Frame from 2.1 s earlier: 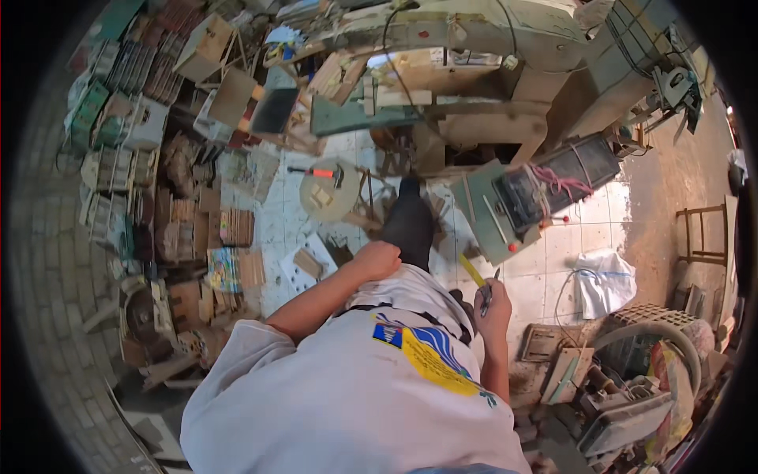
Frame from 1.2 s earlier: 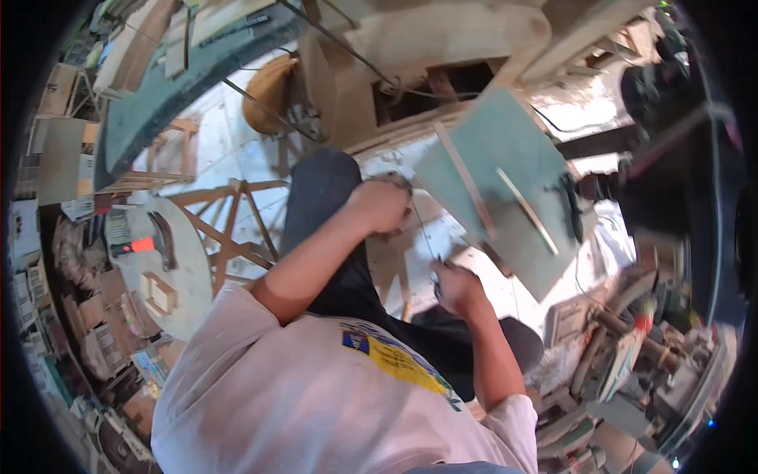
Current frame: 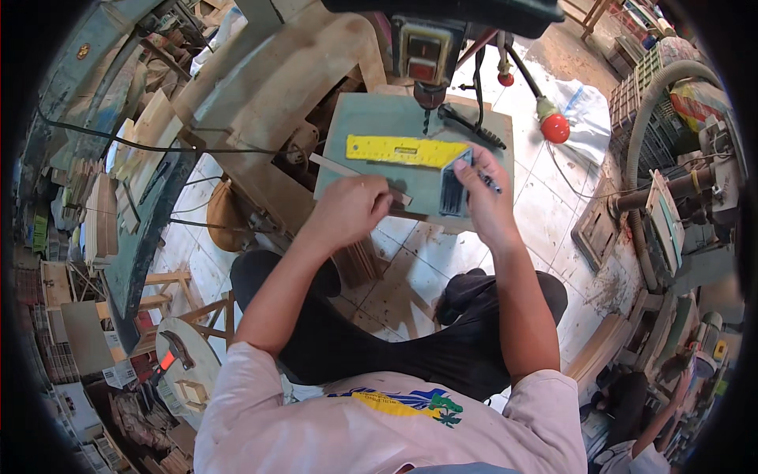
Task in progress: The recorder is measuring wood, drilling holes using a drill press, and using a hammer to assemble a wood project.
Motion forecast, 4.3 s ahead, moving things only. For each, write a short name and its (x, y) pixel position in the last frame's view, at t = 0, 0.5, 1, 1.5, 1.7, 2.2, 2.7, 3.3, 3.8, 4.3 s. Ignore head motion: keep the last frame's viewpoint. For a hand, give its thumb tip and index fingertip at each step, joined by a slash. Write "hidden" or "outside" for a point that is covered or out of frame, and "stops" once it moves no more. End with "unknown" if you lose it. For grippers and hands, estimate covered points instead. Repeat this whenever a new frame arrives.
yellow try square: (417, 153) (407, 157) (402, 157) (390, 151) (385, 156) (386, 159) (381, 157) (386, 159) stops
black and clear pen: (487, 179) (475, 184) (467, 185) (464, 188) (465, 189) (464, 188) (476, 182) (438, 217) stops
flat wooden strip: (359, 178) (366, 180) (357, 171) (342, 166) (342, 166) (344, 170) (338, 171) (343, 173) stops
left hand: (388, 198)/(379, 195) (373, 186)/(372, 176) (370, 179)/(366, 167) (364, 169)/(376, 167) (360, 169)/(374, 167) (363, 171)/(376, 166) (360, 169)/(373, 163) (367, 170)/(380, 167) stops
right hand: (457, 165)/(452, 151) (440, 170)/(440, 160) (431, 173)/(437, 161) (428, 175)/(434, 157) (426, 175)/(431, 158) (425, 175)/(430, 162) (452, 160)/(451, 147) (413, 197)/(418, 190) (409, 202)/(413, 196) (408, 201)/(412, 195)

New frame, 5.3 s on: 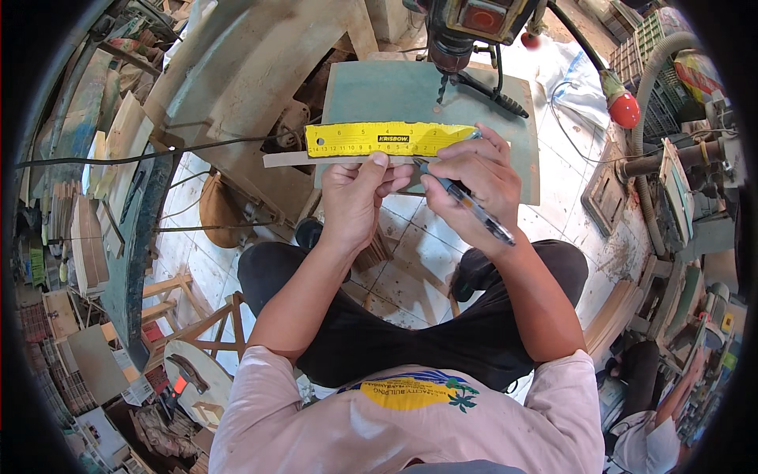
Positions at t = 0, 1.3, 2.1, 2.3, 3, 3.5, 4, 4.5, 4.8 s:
yellow try square: (399, 140) (476, 155) (434, 112) (429, 112) (413, 149) (401, 158) stops
black and clear pen: (467, 201) (549, 156) (524, 169) (518, 174) (511, 196) stops
flat wooden strip: (348, 160) (312, 152) (310, 209) (358, 221) (426, 240) (429, 244) stops
left hand: (379, 152)/(392, 147) (338, 146)/(345, 134) (348, 183)/(338, 166) (385, 208)/(377, 174) (439, 211)/(437, 187) (444, 211)/(448, 199) (447, 212)/(447, 206) stops
right hand: (432, 181)/(438, 172) (526, 139)/(523, 129) (495, 140)/(486, 133) (485, 145)/(476, 138) (464, 159)/(475, 147) stops

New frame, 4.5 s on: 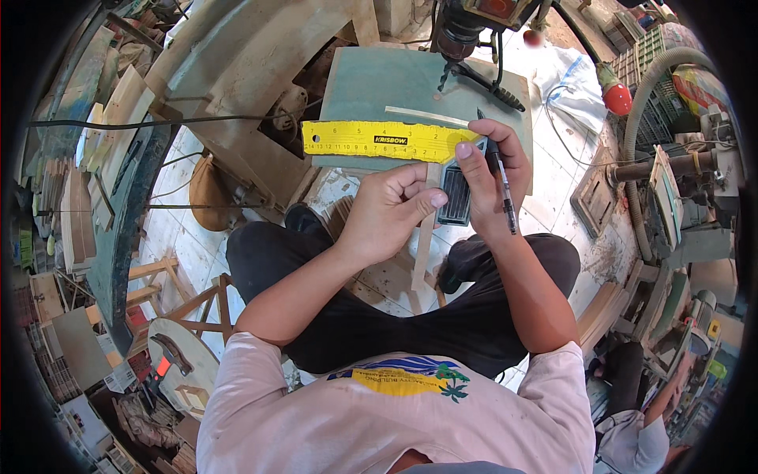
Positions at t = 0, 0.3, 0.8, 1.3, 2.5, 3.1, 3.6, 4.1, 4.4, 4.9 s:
yellow try square: (400, 141) (399, 142) (398, 142) (394, 139) (376, 128) stops
black and clear pen: (502, 180) (501, 180) (500, 180) (502, 179) (461, 219) (458, 215) (458, 214) (455, 213) stops
flat wooden strip: (426, 225) (425, 226) (425, 226) (423, 222) (415, 209) stops
left hand: (445, 195)/(448, 185) (443, 197)/(445, 189) (442, 195)/(444, 188) (441, 188)/(440, 185) (426, 171)/(427, 164) (426, 170)/(426, 167) (425, 173)/(415, 180) (422, 173)/(409, 182) stops
right hand: (461, 144)/(470, 130) (460, 144)/(470, 131) (459, 145)/(468, 132) (473, 139)/(486, 109) (429, 178)/(440, 170) stops

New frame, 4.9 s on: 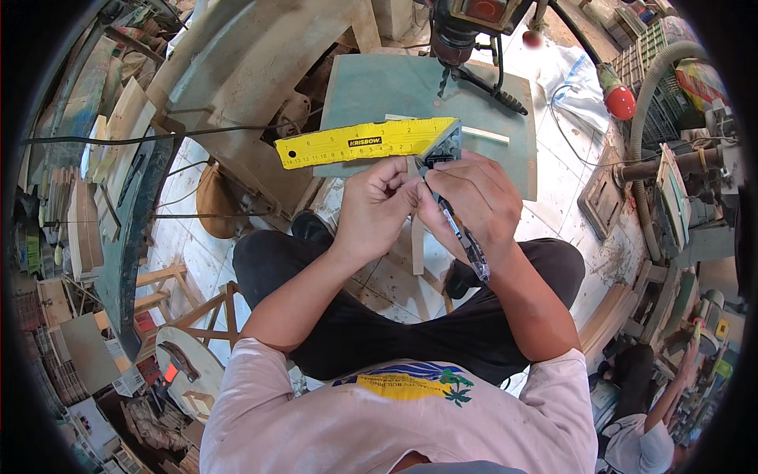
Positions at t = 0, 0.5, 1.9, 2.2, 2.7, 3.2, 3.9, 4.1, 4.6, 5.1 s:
yellow try square: (377, 139) (377, 138) (433, 96) (440, 95) (448, 93) (459, 96) (430, 149) (430, 143) (428, 109) (455, 105)
black and clear pen: (454, 220) (453, 218) (546, 155) (548, 154) (567, 166) (572, 170) (546, 178) (551, 174) (546, 156) (560, 166)
flat wooden strip: (417, 218) (417, 218) (412, 201) (410, 202) (405, 187) (303, 131) (299, 133) (298, 132) (293, 127) (307, 134)
left hand: (422, 180)/(407, 192) (423, 178)/(408, 191) (424, 177)/(425, 163) (422, 178)/(423, 164) (411, 160)/(414, 150) (280, 103)/(287, 102) (273, 101)/(283, 100) (274, 103)/(283, 101) (270, 101)/(278, 100) (293, 101)/(301, 100)
right hand: (426, 191)/(434, 178) (426, 191)/(433, 178) (504, 127)/(500, 113) (510, 125)/(510, 114) (529, 136)/(528, 114) (533, 134)/(538, 117) (495, 154)/(506, 134) (502, 154)/(512, 129) (504, 137)/(506, 115) (521, 134)/(514, 112)

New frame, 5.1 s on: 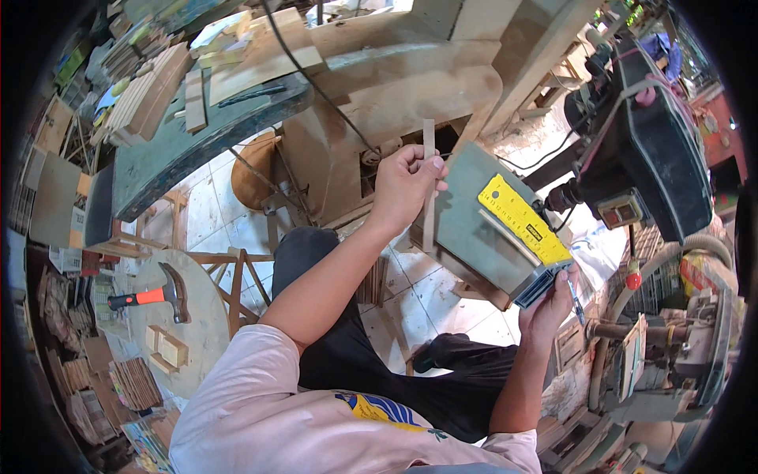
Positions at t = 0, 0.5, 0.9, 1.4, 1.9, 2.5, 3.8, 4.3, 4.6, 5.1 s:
yellow try square: (532, 230) (486, 249) (510, 226) (506, 231) (502, 233) stops
black and clear pen: (576, 300) (552, 284) (555, 289) (562, 295) (557, 299) hidden (555, 295) stops
flat wooden strip: (430, 186) (447, 281) (460, 239) (459, 219) (460, 224) stops
left hand: (440, 157)/(439, 158) (485, 285)/(483, 272) (482, 264)/(501, 252) (482, 230)/(490, 220) (484, 237)/(492, 227) stops
right hand: (563, 270)/(563, 253) (526, 263)/(529, 252) (538, 258)/(534, 251) (537, 263)/(541, 256) (533, 263)/(539, 261) unknown

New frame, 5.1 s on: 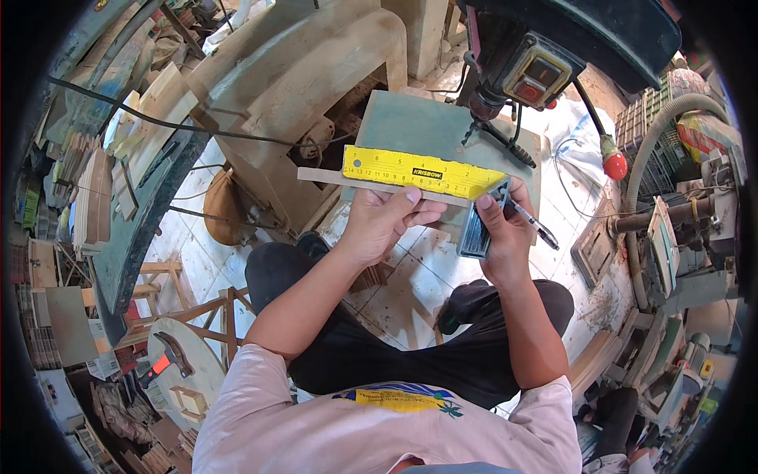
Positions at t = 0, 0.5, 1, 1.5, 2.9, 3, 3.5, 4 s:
yellow try square: (434, 174) (432, 174) (432, 175) (432, 174) (436, 177) (421, 177) (409, 197) (567, 330)
black and clear pen: (531, 220) (530, 219) (529, 219) (530, 220) (533, 227) (523, 223) (522, 289) (551, 311)
flat wooden strip: (385, 187) (384, 188) (384, 187) hidden (382, 188) (365, 188) (433, 223) (545, 289)
right hand: (482, 195)/(493, 185) (480, 196)/(492, 185) (480, 194)/(492, 187) (479, 194)/(492, 186) (490, 195)/(492, 192) (506, 187)/(479, 180) (521, 281)/(529, 279) (562, 292)/(559, 289)

